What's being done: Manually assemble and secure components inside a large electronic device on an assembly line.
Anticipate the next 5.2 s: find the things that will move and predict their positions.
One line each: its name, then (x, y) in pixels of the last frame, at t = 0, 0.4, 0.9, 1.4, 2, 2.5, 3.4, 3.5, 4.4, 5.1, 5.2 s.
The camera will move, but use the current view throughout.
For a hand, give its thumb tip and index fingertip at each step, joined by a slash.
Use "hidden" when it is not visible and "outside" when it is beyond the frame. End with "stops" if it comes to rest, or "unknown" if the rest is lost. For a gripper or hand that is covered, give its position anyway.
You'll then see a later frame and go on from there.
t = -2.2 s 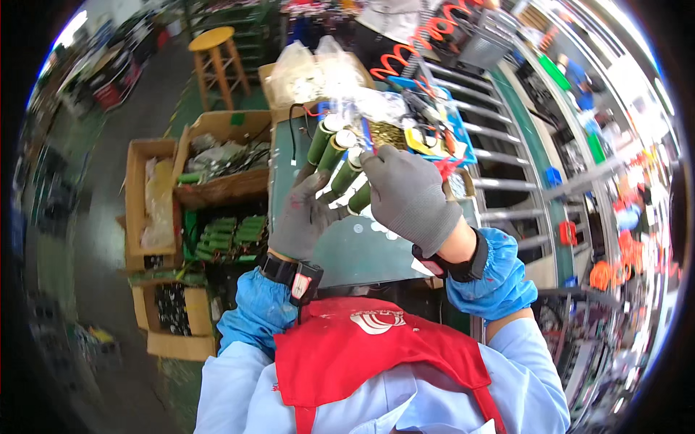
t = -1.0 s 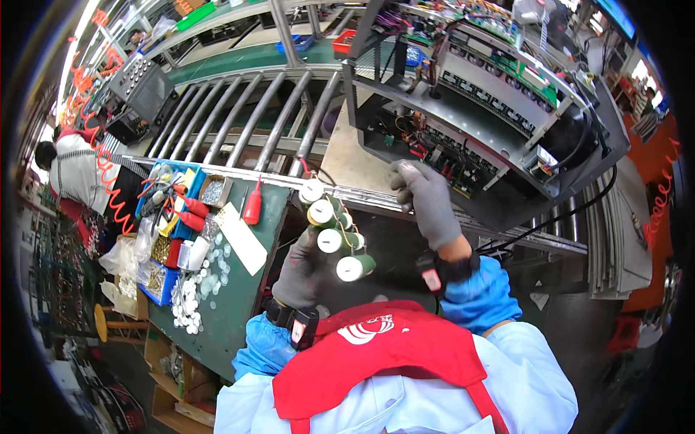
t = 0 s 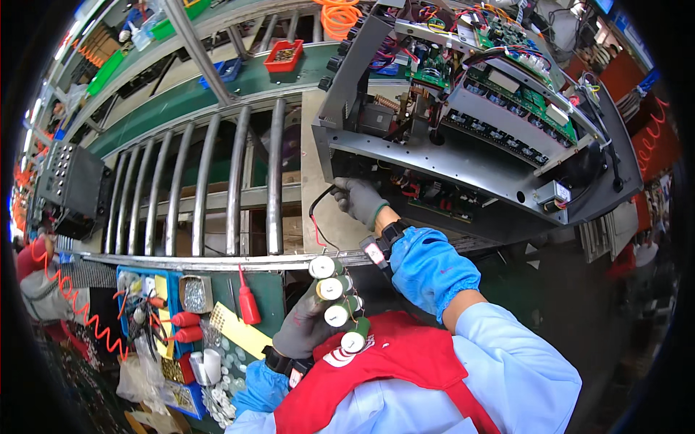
bank of four green resistors with white caps and lead wire: (341, 304) (344, 269) (351, 240) (363, 233) (374, 206) (388, 195) hidden hidden hidden hidden hidden
left hand: (327, 298)/(335, 281) (320, 252)/(346, 252) (335, 230)/(358, 232) (349, 216)/(370, 210) (359, 203)/(377, 196) (362, 185)/(372, 174) (364, 183)/(371, 169) (365, 183)/(372, 169) (369, 180)/(378, 170) stops
right hand: (336, 179)/(334, 185) (389, 178)/(386, 178) (352, 168)/(355, 166) (358, 173)/(358, 169) (428, 200)/(426, 192) (400, 195)/(400, 183) (397, 184)/(396, 184) stops

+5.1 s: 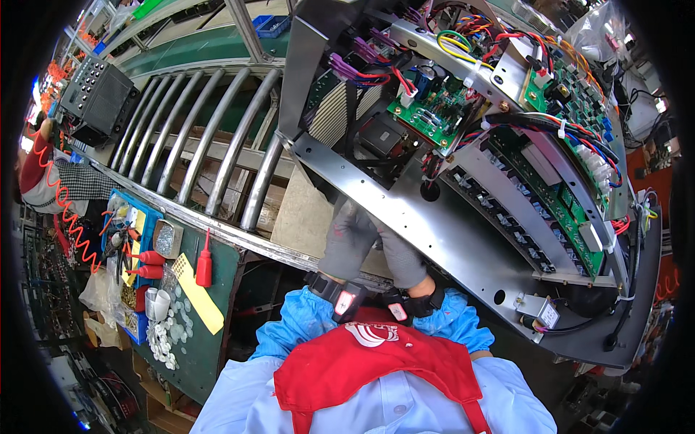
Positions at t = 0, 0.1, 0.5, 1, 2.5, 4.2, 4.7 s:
left hand: (351, 205)/(364, 193) (351, 204)/(364, 192) (356, 203)/(365, 189) (359, 202)/(361, 181) (363, 201)/(367, 184) stops
right hand: (378, 220)/(374, 211) (374, 222)/(371, 213) (370, 271)/(385, 239) (373, 203)/(387, 151) (379, 202)/(408, 154) (371, 204)/(397, 157) (376, 204)/(402, 156)

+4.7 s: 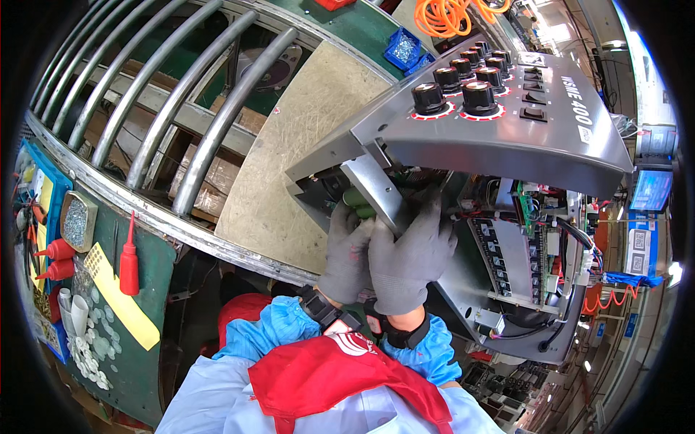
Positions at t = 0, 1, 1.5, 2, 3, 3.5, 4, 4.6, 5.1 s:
bank of four green resistors with white caps and lead wire: (363, 205) (364, 205) (365, 205) (366, 205) (376, 218) (366, 207) (318, 188) (236, 157) (241, 158)
left hand: (375, 215)/(366, 193) (374, 219)/(371, 198) (378, 219)/(369, 196) (379, 221)/(372, 195) (377, 219)/(365, 193) (361, 208)/(350, 175) (288, 187)/(284, 148) (214, 185)/(226, 147) (212, 182)/(223, 143)
right hand: (384, 224)/(434, 186) (385, 223)/(429, 190) (386, 220)/(429, 189) (388, 220)/(426, 192) (430, 278)/(440, 272) (420, 270)/(427, 267) (94, 271)/(80, 238) (91, 233)/(86, 228) (64, 234)/(67, 229)

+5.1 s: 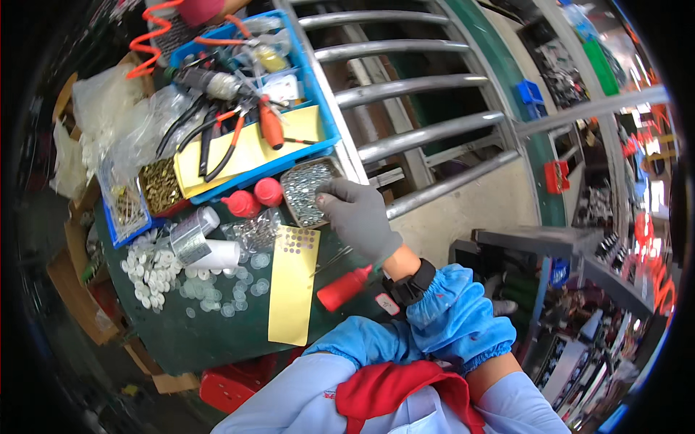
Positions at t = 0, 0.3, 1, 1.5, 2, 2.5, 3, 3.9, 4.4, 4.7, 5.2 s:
bank of four green resistors with white caps and lead wire: (519, 295) (511, 280) (501, 287) (494, 292) (501, 290) (505, 294) (503, 294) (504, 298) (504, 298) (508, 301) (498, 291)
handful of small silver nuts: (320, 195) (401, 261) (528, 362) hidden hidden hidden hidden hidden hidden hidden hidden
left hand: (500, 295)/(502, 271) (508, 291)/(510, 268) (495, 281)/(499, 275) (500, 288)/(504, 284) (508, 292)/(506, 278) (512, 295)/(511, 282) (506, 298)/(506, 288) (510, 295)/(504, 275) (510, 296)/(504, 275) (514, 296)/(507, 275) (501, 287)/(503, 280)
right hand: (320, 199)/(317, 192) (507, 325)/(505, 309) (544, 369)/(539, 359) (540, 339)/(533, 334) (538, 330)/(531, 328) (534, 334)/(527, 329) (531, 334)/(526, 327) (530, 329)/(532, 330) (528, 329)/(530, 331) (529, 335)/(530, 338) (534, 353)/(549, 332)

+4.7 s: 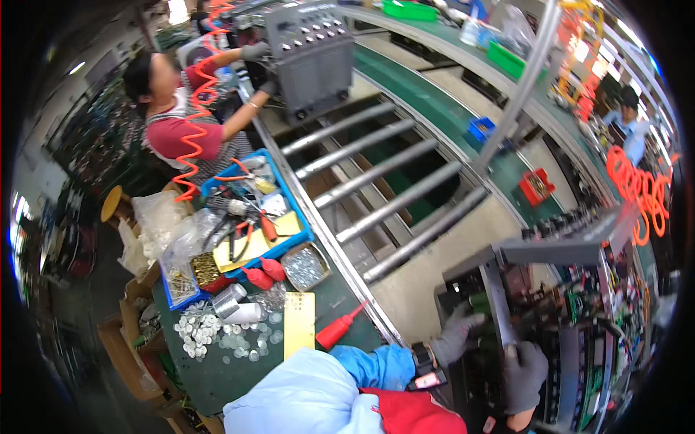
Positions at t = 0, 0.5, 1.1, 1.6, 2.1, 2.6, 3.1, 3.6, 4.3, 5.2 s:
bank of four green resistors with white caps and lead wire: (484, 322) (472, 316) stops
left hand: (482, 314)/(481, 299) (471, 310)/(478, 304) (469, 310)/(478, 307) (471, 312)/(477, 307) (470, 311)/(477, 307) (472, 316)/(473, 300) (473, 315)/(476, 299) (475, 315)/(476, 298) (476, 315)/(476, 298) (468, 311)/(477, 308)
right hand: (509, 349)/(514, 351) (515, 364)/(533, 339) (514, 364)/(529, 339) (511, 366)/(529, 339) (505, 349)/(513, 338) (508, 360)/(506, 353) (507, 363)/(508, 349) (508, 346)/(512, 345) (509, 362)/(507, 349) (518, 389)/(524, 381)

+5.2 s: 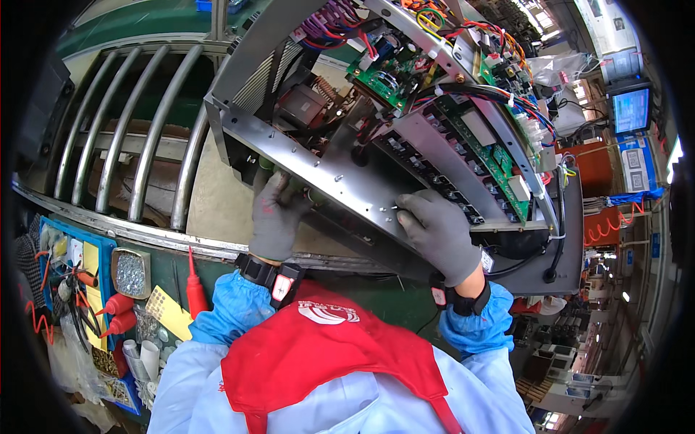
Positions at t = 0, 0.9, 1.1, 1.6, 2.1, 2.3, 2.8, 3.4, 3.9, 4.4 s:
left hand: (275, 175)/(285, 164) (262, 172)/(278, 160) (257, 171)/(276, 160) stops
right hand: (404, 216)/(403, 203) (390, 195)/(395, 192) (345, 174)/(349, 170) (327, 167)/(328, 157) (318, 167)/(325, 155) (328, 171)/(333, 162) (318, 170)/(332, 165) (334, 169)/(334, 154) (349, 177)/(343, 150) (353, 172)/(352, 134)

